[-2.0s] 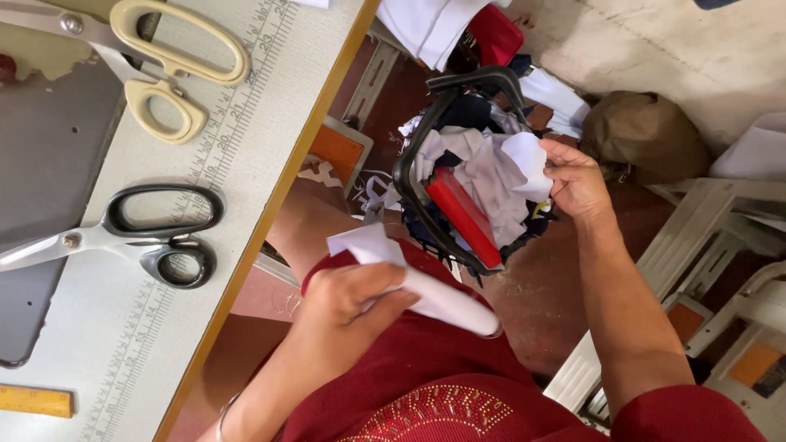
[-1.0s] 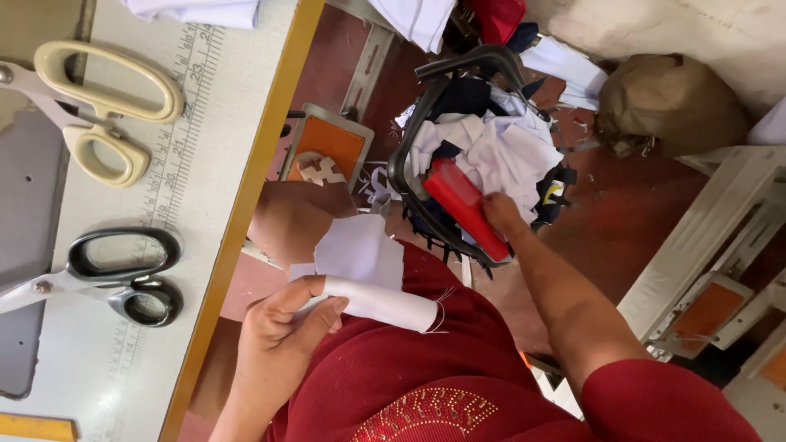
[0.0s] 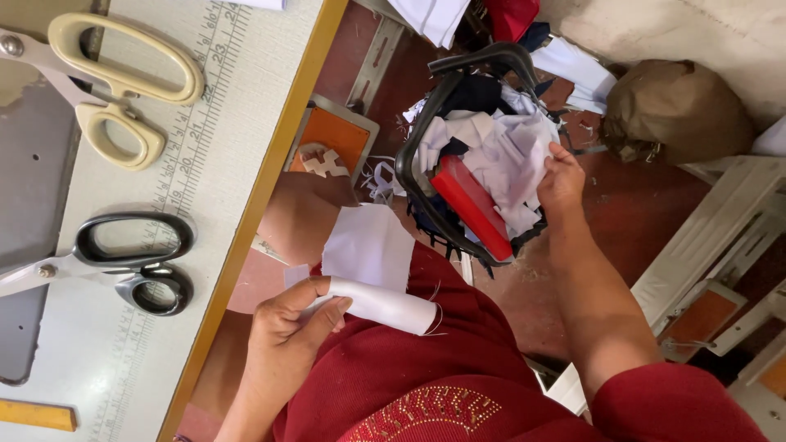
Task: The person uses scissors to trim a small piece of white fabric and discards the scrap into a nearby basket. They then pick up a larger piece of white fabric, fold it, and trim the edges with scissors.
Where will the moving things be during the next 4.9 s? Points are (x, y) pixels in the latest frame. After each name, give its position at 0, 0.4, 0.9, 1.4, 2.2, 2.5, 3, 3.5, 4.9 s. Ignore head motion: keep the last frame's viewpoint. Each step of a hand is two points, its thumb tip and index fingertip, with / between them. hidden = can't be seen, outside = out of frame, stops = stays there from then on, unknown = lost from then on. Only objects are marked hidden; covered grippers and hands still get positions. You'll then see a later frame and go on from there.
large white fabric piece with pointed tip: (526, 157) (546, 172) (608, 175) (615, 160) outside outside outside outside outside
small white fabric offcut: (372, 276) (373, 274) (427, 279) (532, 258) hidden hidden hidden hidden hidden
left hand: (345, 305)/(353, 297) (349, 302)/(359, 294) (411, 299)/(414, 299) (500, 244)/(511, 232) outside outside outside/(17, 434) outside outside
right hand: (546, 158)/(552, 144) (582, 166)/(577, 133) (688, 147)/(621, 119) (677, 122)/(595, 96) outside (13, 429)/outside (77, 406)/(14, 417) (29, 315)/(18, 318) outside

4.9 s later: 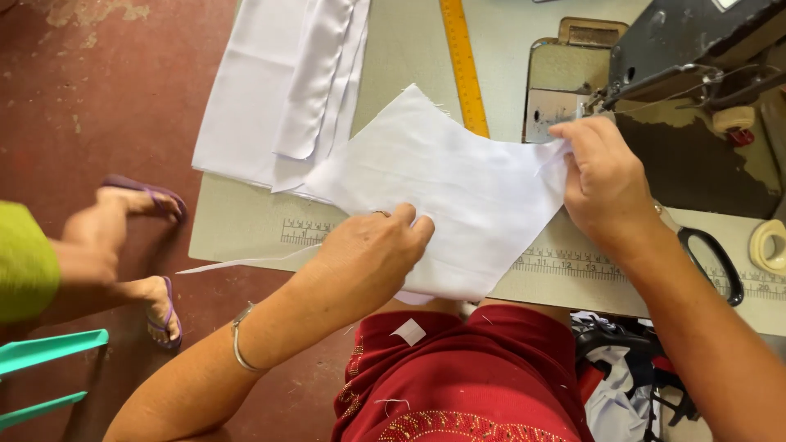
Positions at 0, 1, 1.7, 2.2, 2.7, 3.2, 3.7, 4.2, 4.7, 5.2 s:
large white fabric piece with pointed tip: (448, 196) (471, 175) stops
long narrow white strip: (258, 260) (497, 213) (511, 197) stops
left hand: (390, 250)/(404, 248) (522, 100)/(530, 73) (503, 199)/(500, 139) (505, 199)/(500, 139) (510, 197)/(493, 151) (499, 168)/(490, 155) (481, 149)/(504, 145) (492, 149)/(494, 153) (501, 151)/(489, 157) (502, 160)/(496, 154)
right hand: (571, 152)/(554, 129) (500, 267)/(519, 223) (519, 238)/(522, 207) (530, 261)/(530, 231) (490, 288)/(527, 229) (493, 282)/(522, 239) (490, 279)/(518, 239) (476, 290)/(517, 240) (485, 286)/(518, 240) (491, 285)/(525, 231)

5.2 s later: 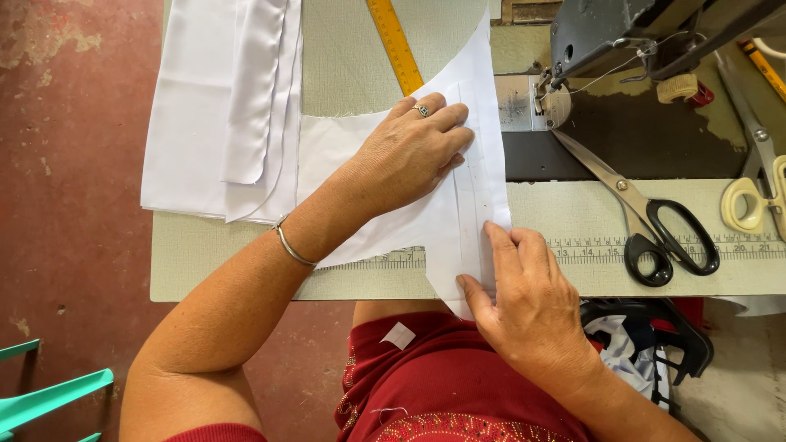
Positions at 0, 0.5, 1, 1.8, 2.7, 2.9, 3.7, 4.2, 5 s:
large white fabric piece with pointed tip: (413, 187) (413, 187) (413, 187) (431, 215) (435, 215) (435, 215) (431, 219) (431, 224) (412, 245)
long narrow white strip: (472, 190) (473, 189) (472, 182) (490, 204) (493, 204) (493, 204) (485, 208) (490, 211) (456, 216)
yellow ruler: (395, 49) (395, 49) (405, 49) (350, 78) stops
left hand: (460, 155)/(453, 149) (463, 157)/(453, 148) (413, 49)/(380, 28) (477, 175)/(489, 156) (474, 175)/(467, 170) (470, 184)/(467, 169) (472, 164)/(488, 144) (471, 142)/(487, 159) (443, 185)/(444, 189)
right hand: (466, 284)/(492, 225) (509, 266)/(510, 236) (467, 288)/(476, 243) (499, 303)/(503, 257) (508, 302)/(509, 263) (520, 293)/(510, 267) (521, 280)/(539, 269) (523, 284)/(543, 248) (506, 272)/(511, 254)

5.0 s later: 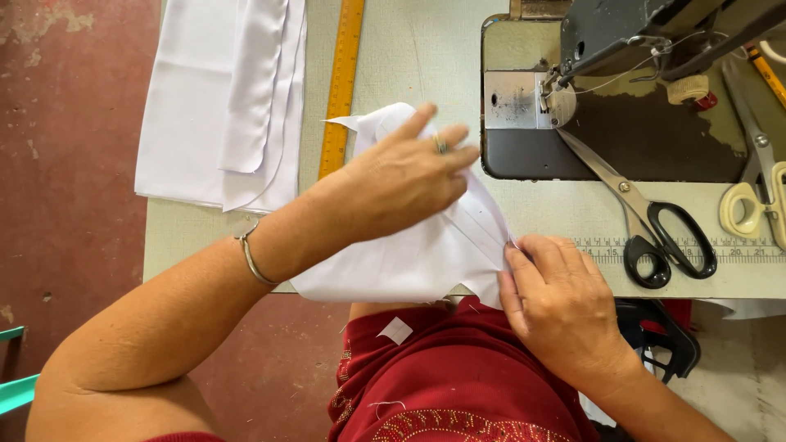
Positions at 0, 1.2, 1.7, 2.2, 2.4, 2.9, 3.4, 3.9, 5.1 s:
large white fabric piece with pointed tip: (411, 239) (412, 244) (410, 250) (408, 256) (407, 256) (417, 249) (433, 235) (451, 239) (407, 240)
long narrow white strip: (457, 211) (452, 198) (451, 196) (448, 199) (449, 199) (454, 193) (484, 178) hidden (461, 228)
left hand: (446, 179)/(446, 184) (466, 189)/(473, 183) (464, 196)/(450, 206) (464, 205)/(453, 203) (465, 208)/(456, 203) (476, 182)/(464, 193) (499, 163)/(501, 168) (471, 200)/(494, 165) (486, 252)/(473, 250)
right hand: (505, 269)/(511, 251) (514, 271)/(500, 253) (515, 270)/(515, 245) (512, 278)/(508, 253) (500, 276)/(505, 251) (542, 253)/(525, 230) (546, 242)/(535, 210) (561, 250)/(544, 220) (526, 287)/(530, 262)

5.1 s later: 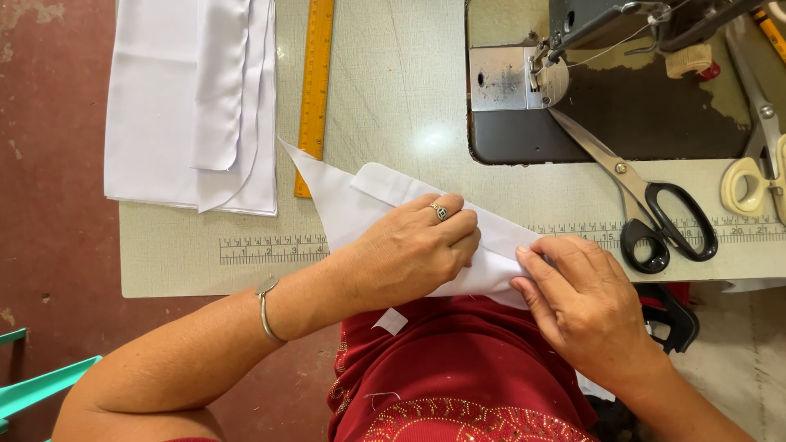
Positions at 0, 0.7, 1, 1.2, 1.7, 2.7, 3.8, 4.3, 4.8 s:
large white fabric piece with pointed tip: (393, 233) (391, 248) (391, 248) (393, 248) (390, 254) (436, 223) (446, 218) (436, 229) (428, 215)
long narrow white strip: (448, 219) (444, 232) (444, 231) (445, 231) (441, 227) (547, 174) hidden (398, 153) hidden
left hand: (476, 243)/(462, 241) (476, 262)/(470, 241) (472, 254)/(464, 248) (470, 254)/(464, 247) (445, 293)/(450, 265) (455, 186)/(463, 156) (472, 161)/(489, 146) (446, 201)/(429, 214) (402, 216)/(417, 188)
right hand: (518, 277)/(522, 251) (520, 281)/(519, 263) (521, 280)/(519, 264) (521, 280)/(520, 264) (527, 271)/(523, 264) (573, 228)/(581, 181) (535, 241)/(566, 182) (542, 247)/(520, 240) (549, 274)/(531, 261)

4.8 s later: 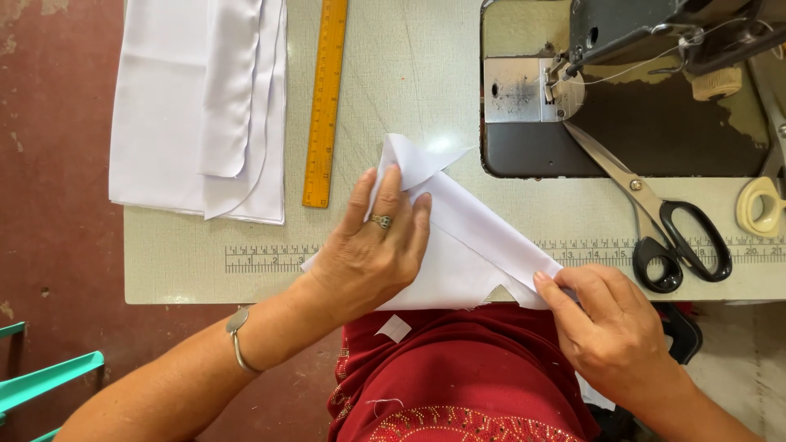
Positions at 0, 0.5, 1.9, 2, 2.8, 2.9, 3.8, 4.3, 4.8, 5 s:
large white fabric piece with pointed tip: (448, 239) (411, 220) (453, 223) (448, 228) (460, 210) (428, 193) stops
long narrow white strip: hidden hidden hidden hidden (515, 195) (512, 198) (496, 201) (498, 202) (505, 205) (505, 204)
left hand: (412, 227)/(427, 199) (472, 286)/(490, 218) (430, 126)/(443, 109) (427, 122)/(445, 97) (490, 217)/(490, 165) (487, 218)/(489, 166) (478, 210)/(480, 155) (498, 220)/(475, 140) (498, 214)/(472, 145) (517, 198)/(469, 158)
right hand: (559, 289)/(541, 276) (553, 287)/(542, 284) (572, 272)/(589, 248) (571, 274)/(584, 252) (608, 266)/(604, 247) (590, 277)/(586, 260) (527, 281)/(526, 263) (523, 309)/(525, 274) (527, 301)/(517, 278) (532, 297)/(513, 283)

